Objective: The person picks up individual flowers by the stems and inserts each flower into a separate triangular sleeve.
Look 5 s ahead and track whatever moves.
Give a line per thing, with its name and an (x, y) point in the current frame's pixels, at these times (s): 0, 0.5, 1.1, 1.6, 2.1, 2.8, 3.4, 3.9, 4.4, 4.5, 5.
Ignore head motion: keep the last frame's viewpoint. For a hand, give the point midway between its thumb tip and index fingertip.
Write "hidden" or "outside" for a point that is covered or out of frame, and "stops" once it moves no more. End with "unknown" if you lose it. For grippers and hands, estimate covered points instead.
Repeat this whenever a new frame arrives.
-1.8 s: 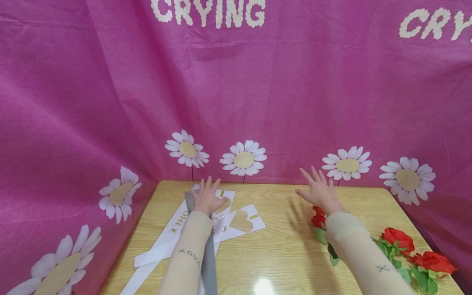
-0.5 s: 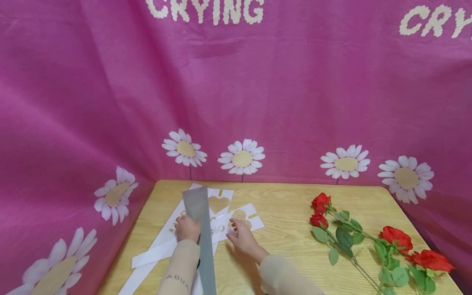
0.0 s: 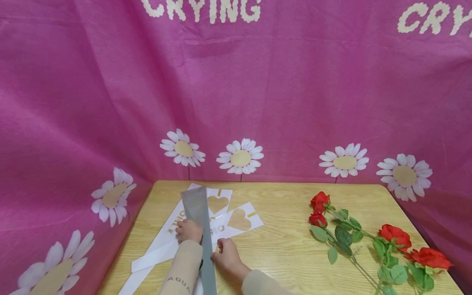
gray translucent triangular flower sleeve: (206, 239) (206, 238) (206, 236) (211, 230) (220, 236) (229, 237) (242, 244) (244, 251) (226, 253) stops
left hand: (198, 223) (200, 223) (199, 218) (212, 210) (225, 214) (232, 227) (242, 233) (250, 226) (273, 230) stops
right hand: (220, 248) (215, 250) (216, 251) (223, 238) (241, 213) (272, 201) (284, 219) (288, 226) (280, 237) (279, 239) (273, 242)

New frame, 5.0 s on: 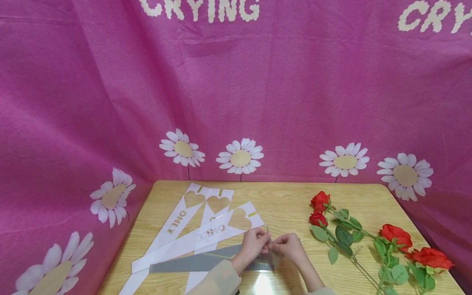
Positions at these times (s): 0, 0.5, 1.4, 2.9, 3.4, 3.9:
left hand: (271, 232) (269, 233) (263, 231) (260, 234) stops
right hand: (273, 242) (273, 241) (281, 237) (342, 219) (382, 235) (392, 247)

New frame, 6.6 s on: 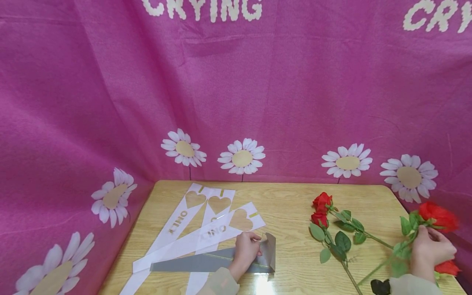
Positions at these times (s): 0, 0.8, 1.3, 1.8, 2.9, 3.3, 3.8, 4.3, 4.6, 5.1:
gray translucent triangular flower sleeve: (221, 259) (221, 258) (221, 258) (221, 258) (223, 258) (225, 256) (222, 254) (221, 250) stops
large red artificial rose with leafy stem: (408, 241) (421, 227) (381, 218) (355, 214) (315, 213) (307, 217) (306, 221) (306, 220) (305, 217) (301, 219)
left hand: (261, 237) (262, 238) (262, 238) (263, 237) (268, 236) (269, 235) (271, 236) (270, 230) (268, 228) (270, 224)
right hand: (421, 222) (439, 225) (395, 213) (371, 206) (326, 199) (319, 201) (320, 207) (323, 208) (321, 210) (314, 211)

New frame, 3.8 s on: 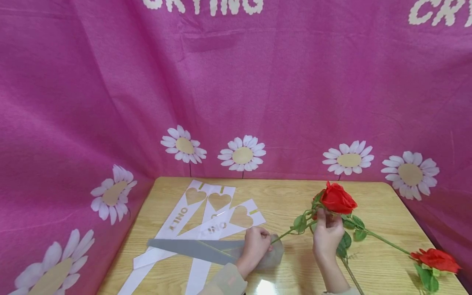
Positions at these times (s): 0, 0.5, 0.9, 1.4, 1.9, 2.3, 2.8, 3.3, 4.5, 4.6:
gray translucent triangular flower sleeve: (222, 252) (221, 247) (221, 247) (225, 248) (229, 246) (230, 244) (231, 245) (233, 243) (235, 239) (236, 238)
large red artificial rose with leafy stem: (306, 221) (306, 221) (305, 218) (302, 220) (295, 222) (290, 223) (286, 224) stops
left hand: (272, 233) (270, 228) (268, 225) (270, 222) (273, 216) (274, 216) (276, 215) (277, 213) (280, 211) (280, 209)

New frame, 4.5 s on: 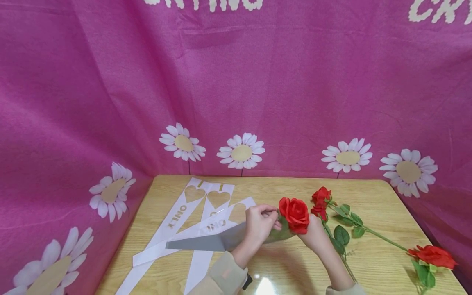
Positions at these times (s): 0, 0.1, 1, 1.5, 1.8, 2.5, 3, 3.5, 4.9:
gray translucent triangular flower sleeve: (235, 237) (236, 236) (267, 228) (266, 229) (258, 228) (256, 230) (248, 233) (249, 232) (255, 236)
large red artificial rose with leafy stem: (283, 223) (283, 222) (280, 209) (278, 210) (275, 211) (272, 213) (266, 216) (262, 221) (264, 229)
left hand: (279, 209) (279, 207) (272, 191) (272, 197) (276, 193) (273, 190) (275, 189) (277, 191) (284, 200)

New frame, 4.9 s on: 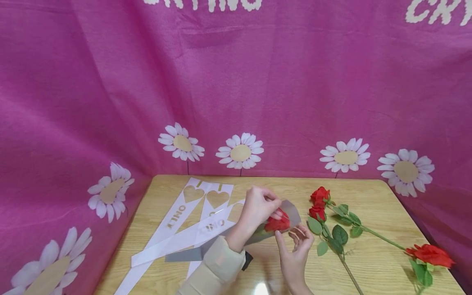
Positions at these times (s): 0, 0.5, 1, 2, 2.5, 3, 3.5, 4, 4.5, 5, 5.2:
gray translucent triangular flower sleeve: (254, 236) (228, 235) (229, 234) (258, 231) (274, 233) (289, 232) (296, 233) (297, 232) (293, 229) (304, 225) (304, 225)
large red artificial rose with leafy stem: (263, 229) (270, 228) (272, 228) (272, 215) (279, 207) (287, 203) (290, 200) (291, 198) (290, 194) (300, 199) (300, 199)
left hand: (283, 200) (287, 204) (285, 202) (267, 204) (271, 201) (279, 205) (290, 204) (291, 205) (282, 206) (258, 206) (249, 207)
right hand: (288, 225) (271, 234) (274, 236) (291, 211) (293, 198) (297, 193) (297, 193) (294, 195) (291, 192) (269, 204) (266, 206)

